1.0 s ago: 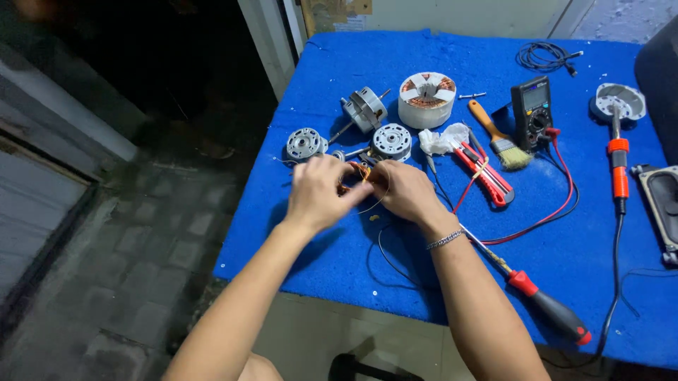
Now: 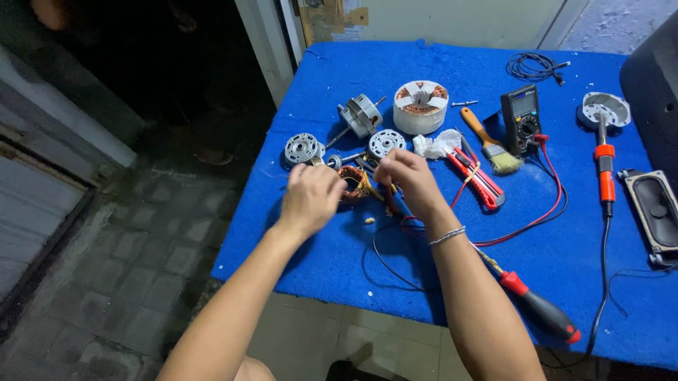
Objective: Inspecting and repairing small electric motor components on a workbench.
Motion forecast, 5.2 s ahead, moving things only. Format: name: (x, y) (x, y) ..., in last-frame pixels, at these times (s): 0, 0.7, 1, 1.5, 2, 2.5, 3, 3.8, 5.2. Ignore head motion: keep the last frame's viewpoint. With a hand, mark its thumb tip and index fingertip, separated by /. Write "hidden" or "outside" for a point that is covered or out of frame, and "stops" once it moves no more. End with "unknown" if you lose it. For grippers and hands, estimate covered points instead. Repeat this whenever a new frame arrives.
thin pale binding string: (388, 186) (371, 166) (362, 156) (383, 71) (405, 173) (343, 90) (265, 129) (366, 207) (373, 208)
left hand: (345, 182)/(336, 186) (379, 148)/(379, 165) (334, 95)/(370, 98) (366, 93)/(381, 130) (409, 185)/(407, 185) outside/(297, 25) (107, 137)/(113, 152) (328, 169)/(323, 159) (357, 193)/(333, 165)
right hand: (384, 162)/(378, 167) (400, 156)/(370, 142) (387, 149)/(371, 155) (377, 165)/(365, 174) (433, 130)/(422, 124) (389, 154)/(381, 157) (366, 168)/(358, 161) (365, 170)/(365, 170) (360, 182)/(360, 179)

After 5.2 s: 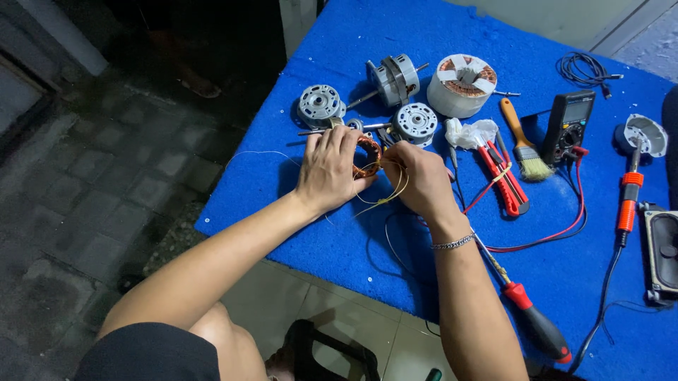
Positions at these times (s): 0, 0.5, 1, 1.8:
thin pale binding string: (392, 193) (388, 186) (381, 173) hidden
left hand: (379, 173)/(361, 134) (374, 174)/(356, 134) (377, 172)/(355, 134) (366, 168)/(356, 132)

